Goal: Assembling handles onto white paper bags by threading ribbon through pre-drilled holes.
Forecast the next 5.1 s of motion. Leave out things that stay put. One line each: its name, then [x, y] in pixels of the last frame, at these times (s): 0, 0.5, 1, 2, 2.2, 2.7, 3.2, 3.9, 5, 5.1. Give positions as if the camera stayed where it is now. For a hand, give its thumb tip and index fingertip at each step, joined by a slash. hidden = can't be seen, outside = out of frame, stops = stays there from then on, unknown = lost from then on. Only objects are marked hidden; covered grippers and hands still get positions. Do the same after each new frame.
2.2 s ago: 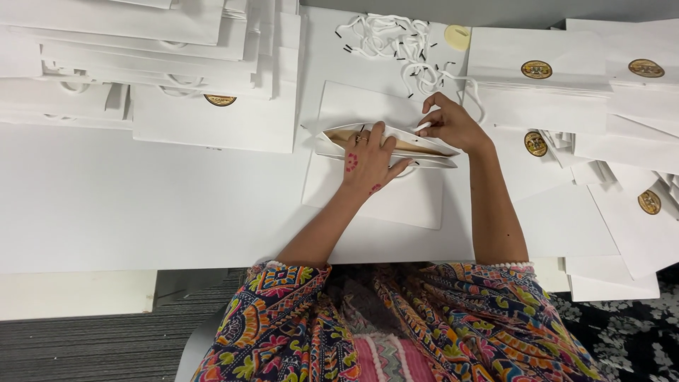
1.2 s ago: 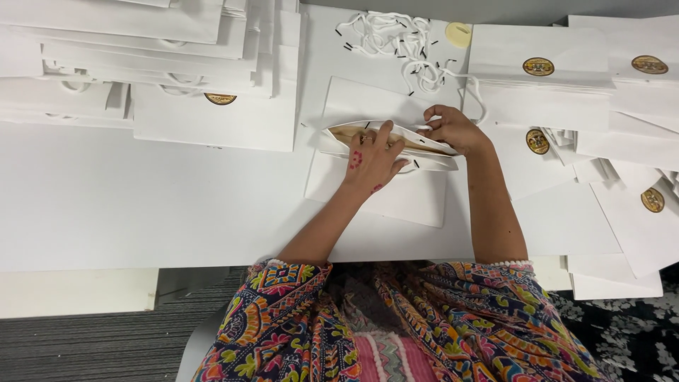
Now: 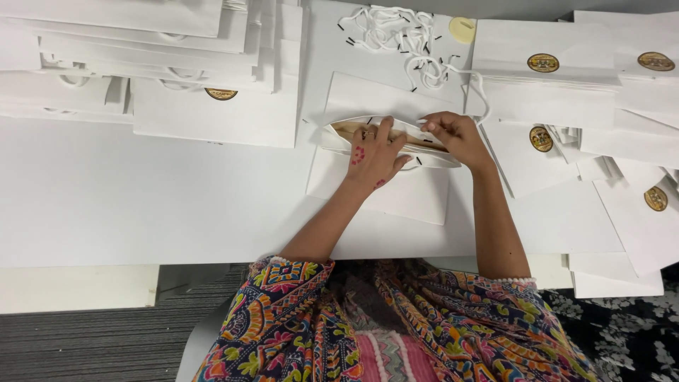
white paper bag with round logo: [385, 166] [385, 165] [387, 165] [414, 112] [406, 87] [314, 52] outside outside stops
white cord with black tips: [426, 120] [436, 103] [440, 96] [453, 69] [462, 61] [383, 56] outside outside stops
left hand: [408, 158]/[402, 137] [407, 160]/[400, 141] [412, 175]/[401, 143] [363, 120]/[329, 90] [362, 106]/[302, 88] [298, 91]/[287, 82] outside/[7, 6] [237, 28]/[141, 12] [377, 140]/[355, 105] [375, 137]/[354, 104]
right hand: [429, 124]/[423, 124] [445, 105]/[444, 100] [450, 96]/[452, 93] [475, 106]/[478, 105] [471, 101]/[471, 98] [443, 102]/[417, 92] [411, 110]/[403, 100] [396, 114]/[394, 104] stops

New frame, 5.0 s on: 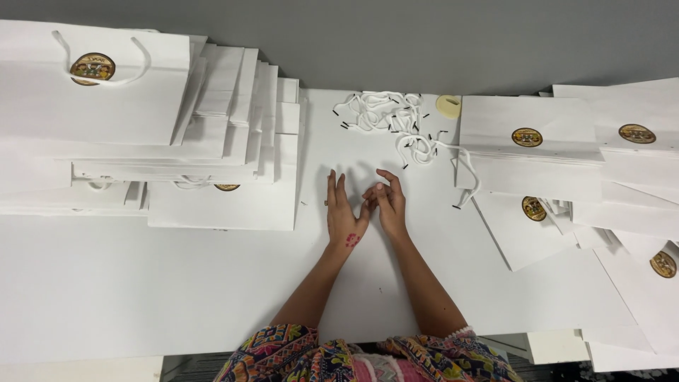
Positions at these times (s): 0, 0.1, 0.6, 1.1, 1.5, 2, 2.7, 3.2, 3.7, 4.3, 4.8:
white paper bag with round logo: [527, 126] [527, 126] [527, 126] [522, 124] [596, 90] [397, 226] [373, 241] [371, 241] [378, 242] [377, 230] [378, 230]
white cord with black tips: hidden hidden hidden hidden hidden hidden [407, 143] [426, 147] [430, 241] [372, 239] [370, 241]
left hand: [364, 205]/[341, 176] [363, 203]/[341, 175] [362, 199]/[350, 179] [361, 199]/[354, 181] [359, 198]/[353, 179] [317, 167]/[330, 160] [359, 220]/[350, 186] [362, 217]/[350, 190] [367, 215]/[354, 188] [352, 195]/[348, 184] [344, 193]/[348, 183]
right hand: [379, 183]/[377, 171] [379, 182]/[377, 172] [428, 178]/[440, 166] [506, 135]/[510, 145] [573, 128]/[589, 133] [425, 204]/[418, 189] [393, 160]/[403, 156] [428, 143]/[430, 140] [450, 241]/[448, 233] [361, 188]/[363, 186] [356, 195]/[362, 196]

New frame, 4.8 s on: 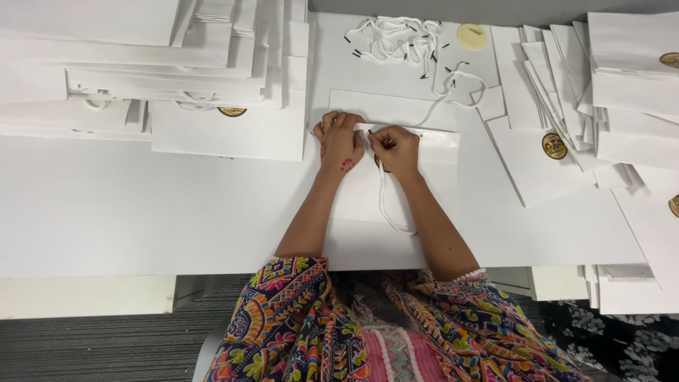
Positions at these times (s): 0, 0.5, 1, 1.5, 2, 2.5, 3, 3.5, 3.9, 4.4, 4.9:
white cord with black tips: [382, 186] [385, 186] [384, 187] [388, 186] [387, 184] [387, 183] [388, 182] [386, 181] [384, 183] [387, 179] [386, 150]
left hand: [357, 134]/[362, 124] [355, 141]/[363, 125] [359, 139]/[361, 127] [359, 140]/[363, 126] [363, 139]/[364, 128] [368, 136]/[365, 132] [364, 139]/[365, 136] [368, 139]/[365, 131] [364, 138]/[364, 130] [365, 135]/[371, 124] [359, 141]/[377, 134]
right hand: [370, 136]/[376, 139] [370, 135]/[375, 134] [372, 136]/[375, 135] [370, 132]/[376, 129] [369, 133]/[370, 127] [372, 136]/[368, 130] [373, 137]/[368, 133] [382, 132]/[376, 129] [369, 142]/[377, 146] [388, 144]/[388, 144] [401, 134]/[401, 124]

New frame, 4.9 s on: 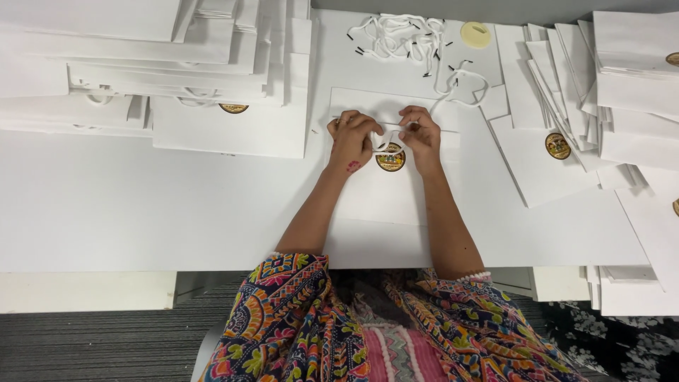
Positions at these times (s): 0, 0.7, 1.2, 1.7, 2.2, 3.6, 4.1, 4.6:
white cord with black tips: [388, 150] [396, 159] [404, 158] [404, 157] [404, 155] [407, 162] [413, 168] [407, 165]
left hand: [362, 140]/[379, 134] [391, 141]/[387, 114] [390, 152]/[392, 124] [392, 151]/[393, 127] [391, 153]/[392, 132] [395, 166]/[393, 130] [395, 166]/[393, 128] [397, 157]/[385, 122]
right hand: [404, 134]/[404, 124] [421, 154]/[424, 154] [433, 136]/[433, 133] [426, 138]/[428, 134] [419, 136]/[433, 138] [425, 145]/[429, 143] [435, 155]/[436, 152] [426, 153]/[431, 151]

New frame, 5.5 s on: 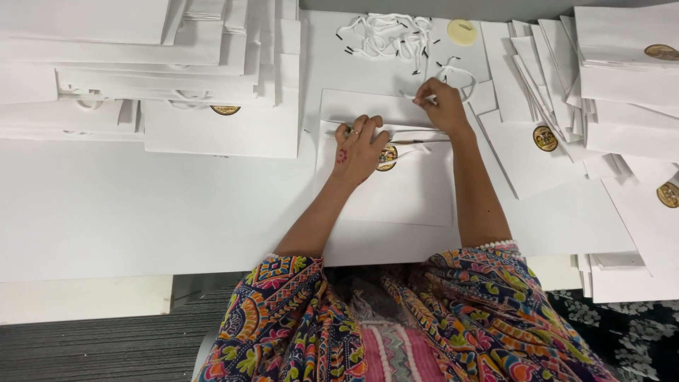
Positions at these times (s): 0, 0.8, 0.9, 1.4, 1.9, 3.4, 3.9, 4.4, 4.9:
white cord with black tips: [430, 98] [423, 111] [423, 111] [428, 118] [431, 125] [428, 119] [445, 115] [489, 98] [412, 90]
left hand: [375, 142]/[383, 137] [389, 155]/[395, 139] [391, 164]/[393, 140] [394, 152]/[396, 151] stops
right hand: [413, 108]/[414, 105] [420, 96]/[420, 96] [421, 96]/[422, 96] [422, 121]/[420, 119] [423, 134]/[421, 135] [421, 123]/[414, 124] [440, 118]/[441, 101] [538, 72]/[536, 68] [416, 81]/[413, 58]

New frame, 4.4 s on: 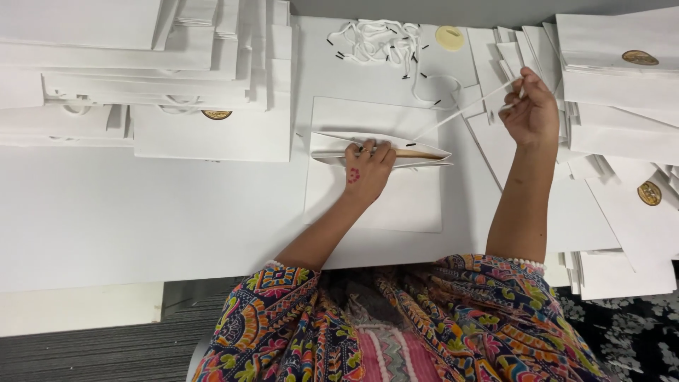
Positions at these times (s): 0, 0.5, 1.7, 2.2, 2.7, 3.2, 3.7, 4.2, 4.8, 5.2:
white cord with black tips: [477, 102] [403, 94] [378, 101] [376, 121] [372, 119] [365, 116] [367, 126] [366, 128] [362, 126] [352, 125]
left hand: [384, 157]/[390, 153] [386, 158]/[388, 153] [372, 156]/[353, 142] [348, 149]/[346, 144] [349, 146]/[347, 142] [345, 145]/[345, 140] [345, 147]/[345, 139] [343, 146]/[344, 138] stops
right hand: [524, 76]/[522, 72] [406, 86]/[402, 63] [373, 88]/[370, 81] [359, 131]/[358, 126] [362, 130]/[357, 129] [360, 134]/[356, 125] [361, 140]/[358, 129] [361, 137]/[350, 131] [353, 136]/[353, 130] [348, 121]/[353, 122]

